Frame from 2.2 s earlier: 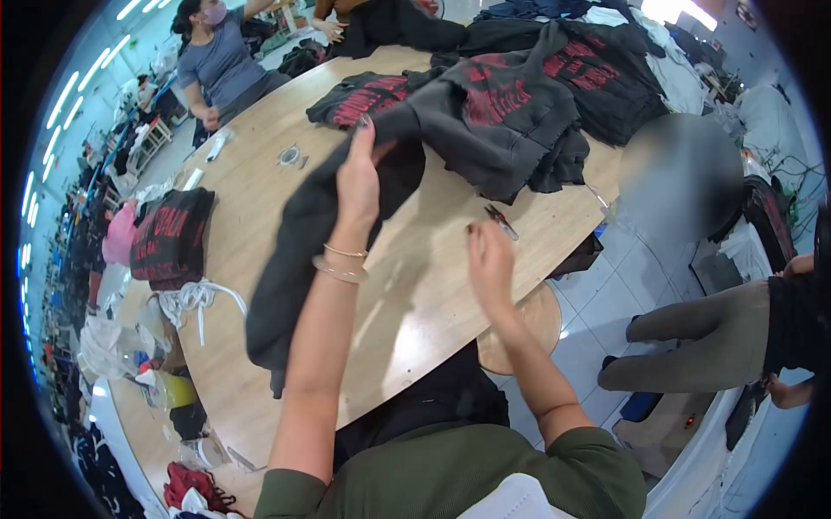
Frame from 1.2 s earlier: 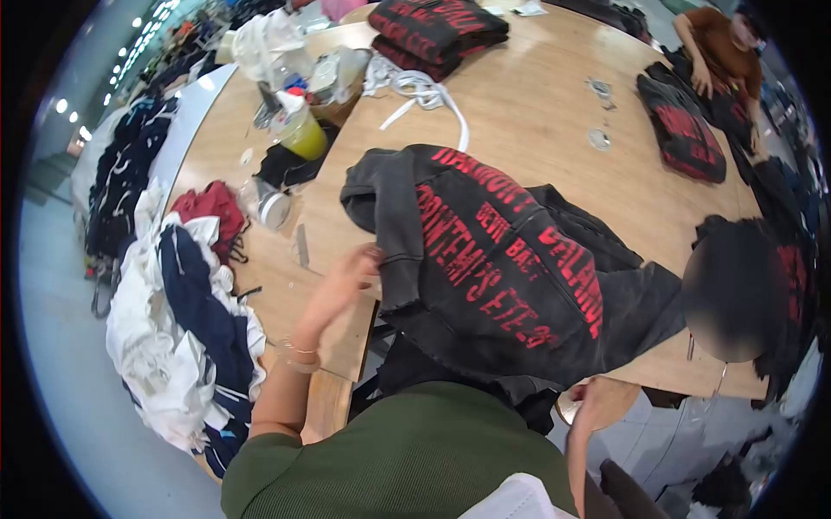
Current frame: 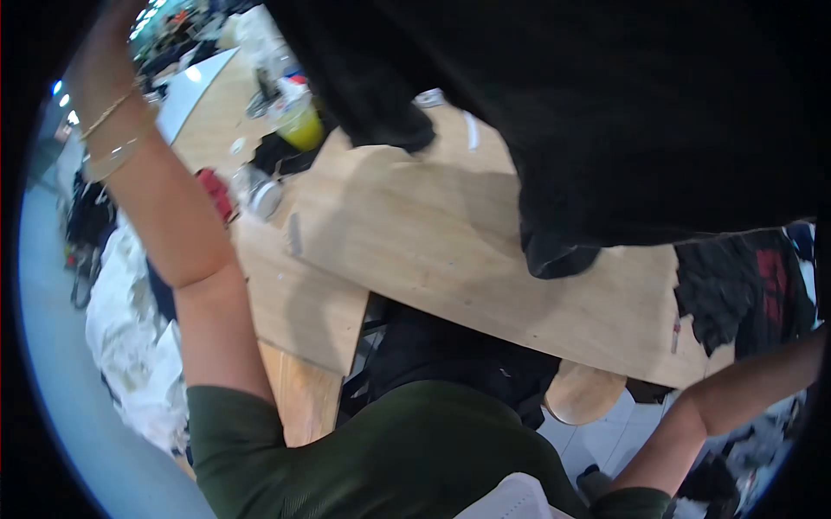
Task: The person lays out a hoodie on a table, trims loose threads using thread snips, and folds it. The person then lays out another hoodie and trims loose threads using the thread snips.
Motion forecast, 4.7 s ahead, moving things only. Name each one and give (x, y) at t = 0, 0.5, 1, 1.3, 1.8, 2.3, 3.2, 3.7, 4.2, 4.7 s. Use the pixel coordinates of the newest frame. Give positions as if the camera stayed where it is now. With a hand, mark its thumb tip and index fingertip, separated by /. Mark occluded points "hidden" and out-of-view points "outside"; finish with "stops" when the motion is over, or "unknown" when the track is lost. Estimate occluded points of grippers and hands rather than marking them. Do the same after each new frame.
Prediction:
dark gray zip hoodie with red lettering: (542, 148) (578, 88) (529, 226) (530, 230) (531, 238) stops
red and silver thread snips: (675, 336) (675, 336) (675, 336) (675, 336) (675, 336) (676, 331) (562, 327) (515, 330) stops

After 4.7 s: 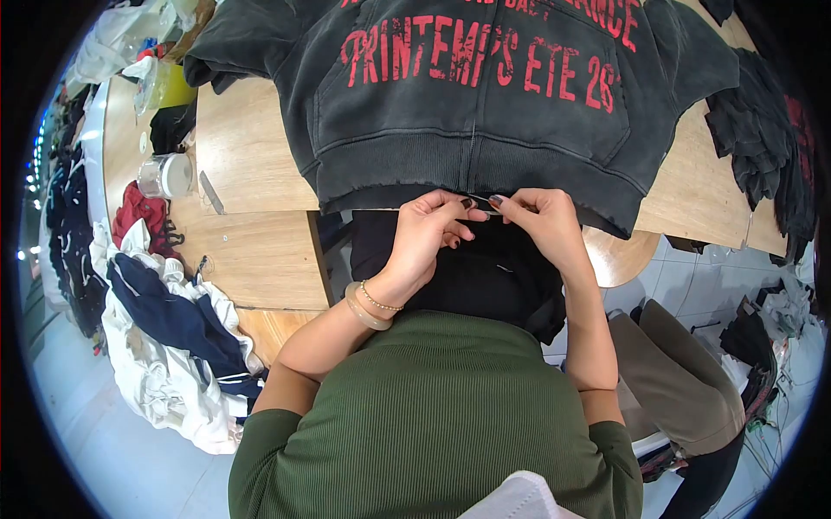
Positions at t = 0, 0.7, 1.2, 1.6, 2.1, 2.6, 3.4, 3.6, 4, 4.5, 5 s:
red and silver thread snips: (491, 201) (502, 211) (480, 204) (481, 206) (481, 210) (463, 212) (541, 209) (709, 174) (688, 173) (713, 172) (696, 168)
left hand: (462, 200)/(471, 203) (447, 195)/(460, 192) (447, 193)/(457, 196) (447, 198)/(458, 200) (449, 206)/(458, 209) (442, 194)/(454, 203) (462, 226)/(468, 237) (473, 150)/(487, 140) (469, 143)/(479, 95) (624, 140)/(639, 126) (637, 116)/(640, 104)
right hand: (500, 200)/(508, 213) (510, 211)/(521, 228) (485, 202)/(496, 215) (480, 202)/(493, 213) (483, 209)/(496, 216) (477, 204)/(472, 178) (524, 220)/(531, 197) (695, 167)/(675, 155) (688, 172)/(671, 160) (701, 176)/(690, 159) (678, 169)/(682, 167)

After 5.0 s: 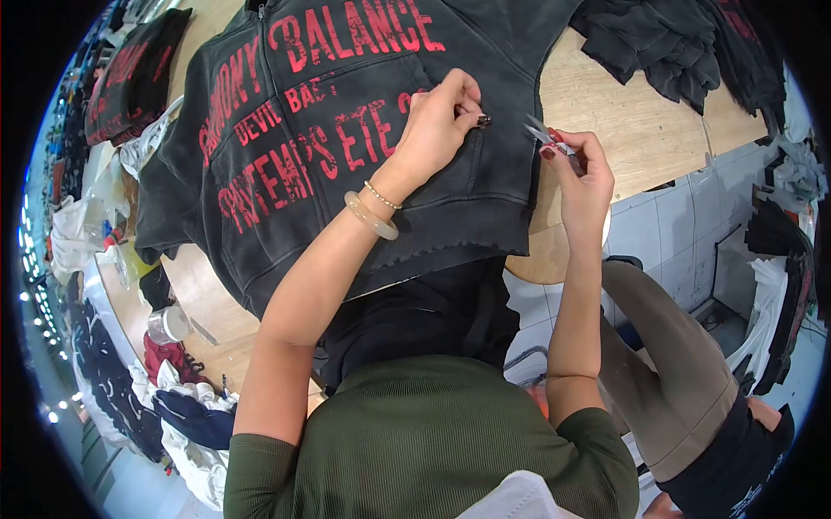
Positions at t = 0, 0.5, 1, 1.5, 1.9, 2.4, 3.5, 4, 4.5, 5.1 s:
dark gray zip hoodie with red lettering: (325, 132) (325, 132) (325, 132) (325, 132) (325, 132) (325, 132) (325, 132) (308, 131) (299, 140) (299, 139)
red and silver thread snips: (553, 141) (513, 138) (511, 136) (583, 105) (497, 77) (465, 56) (454, 48) (419, 13) (434, 34) (433, 33)
left hand: (479, 114)/(473, 100) (476, 109)/(463, 91) (474, 103)/(455, 89) (488, 265)/(506, 243) (413, 58)/(410, 38) (406, 47)/(399, 47) (390, 70)/(388, 59) (378, 40)/(379, 37) (365, 40)/(367, 32) (367, 42)/(369, 34)
right hand: (549, 145)/(555, 139) (510, 144)/(530, 139) (510, 140)/(525, 135) (582, 116)/(577, 113) (495, 80)/(496, 76) (467, 57)/(478, 56) (450, 53)/(464, 52) (403, 21)/(404, 12) (427, 39)/(442, 39) (423, 44)/(444, 37)

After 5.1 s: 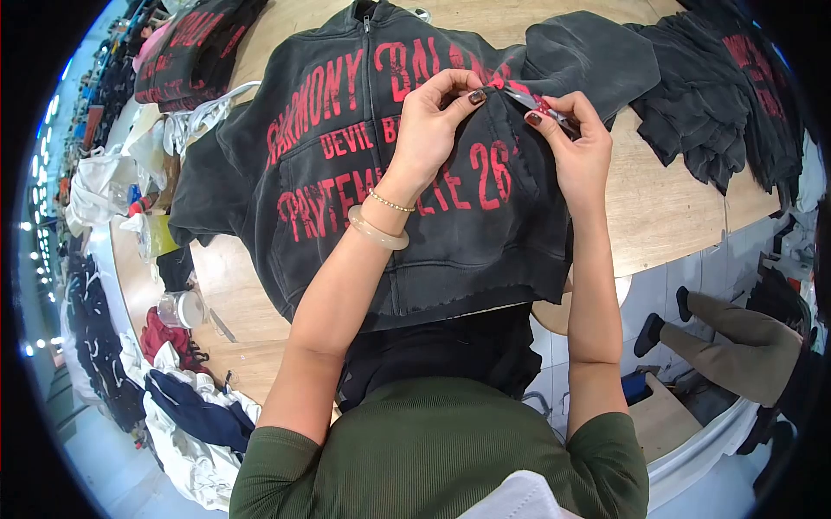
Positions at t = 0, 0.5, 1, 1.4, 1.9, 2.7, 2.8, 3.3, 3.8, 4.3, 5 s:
red and silver thread snips: (539, 105) (526, 103) (546, 77) (528, 105) (620, 145) (534, 186) (536, 186) (538, 186) (540, 186) stops
left hand: (481, 96)/(484, 88) (478, 96)/(482, 87) (481, 93)/(485, 88) (479, 96)/(485, 92) (546, 276)/(566, 240) (420, 167)/(390, 125) (424, 167)/(393, 124) (281, 165)/(281, 151) (274, 167)/(272, 154) (289, 201)/(287, 193) (286, 164)/(282, 159)
right hand: (530, 113)/(547, 111) (519, 106)/(540, 102) (514, 78)/(509, 82) (520, 109)/(526, 108) (585, 137)/(568, 122) (535, 193)/(526, 159) (536, 193)/(527, 159) unknown

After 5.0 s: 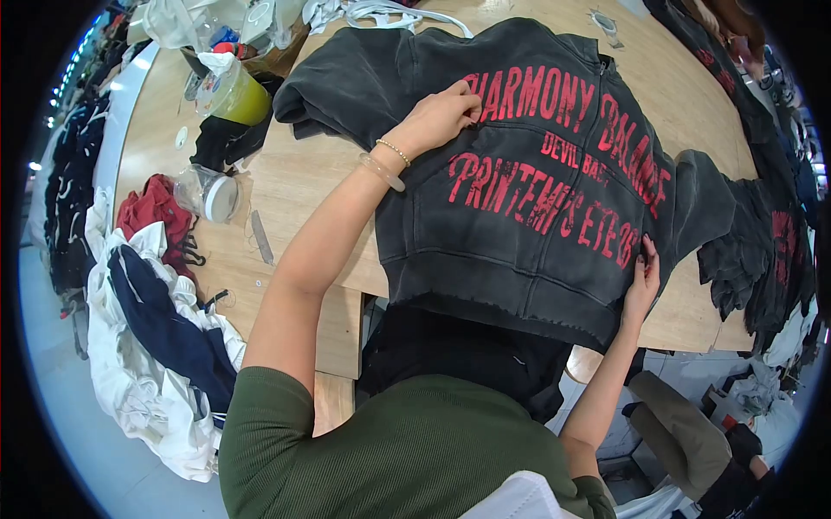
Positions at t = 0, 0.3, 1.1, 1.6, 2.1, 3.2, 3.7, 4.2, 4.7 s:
red and silver thread snips: (643, 257) (668, 249) (508, 114) (506, 112) (504, 116) (504, 115) (501, 111) (516, 108) (511, 112)
left hand: (467, 119)/(468, 112) (461, 105)/(462, 100) (469, 98)/(459, 83) (458, 93)/(447, 82) (461, 121)/(458, 102) (457, 121)/(456, 102) (468, 122)/(471, 103) (470, 115)/(474, 103) unknown
right hand: (643, 258)/(650, 238) (663, 238)/(662, 223) (509, 117)/(524, 114) (503, 115)/(517, 109) (509, 124)/(518, 108) (507, 122)/(516, 108) (504, 117)/(517, 109) (515, 114)/(530, 110) (514, 115)/(526, 109)

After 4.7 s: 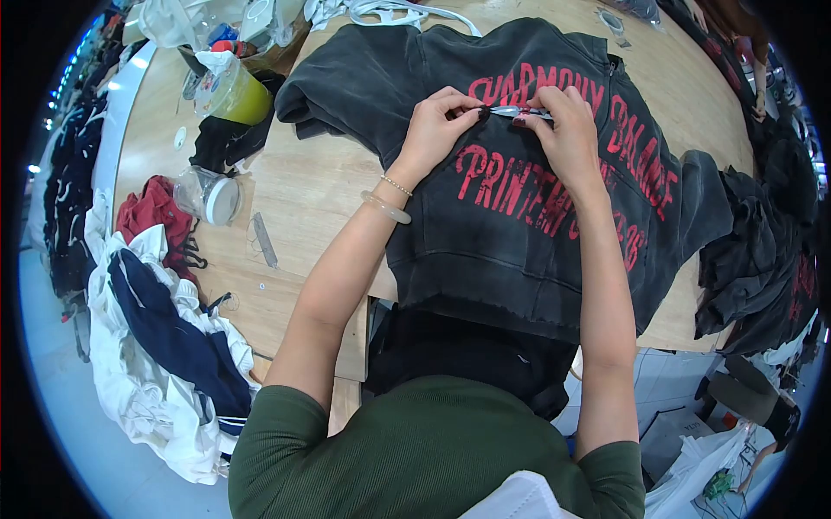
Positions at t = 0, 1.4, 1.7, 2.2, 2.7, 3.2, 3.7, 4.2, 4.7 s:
dark gray zip hoodie with red lettering: hidden (540, 182) (542, 182) (543, 182) (544, 182) (542, 183) (542, 183) (546, 193) (558, 209)
red and silver thread snips: (521, 113) (522, 111) (525, 112) (524, 111) (513, 104) (556, 94) (641, 253) (644, 253) (669, 310)
right hand: (524, 116)/(537, 111) (529, 114)/(540, 110) (531, 115)/(543, 112) (530, 112)/(541, 110) (510, 105)/(522, 100) (559, 97)/(566, 97) (643, 242)/(635, 241) (642, 249)/(636, 244) (662, 306)/(661, 297)

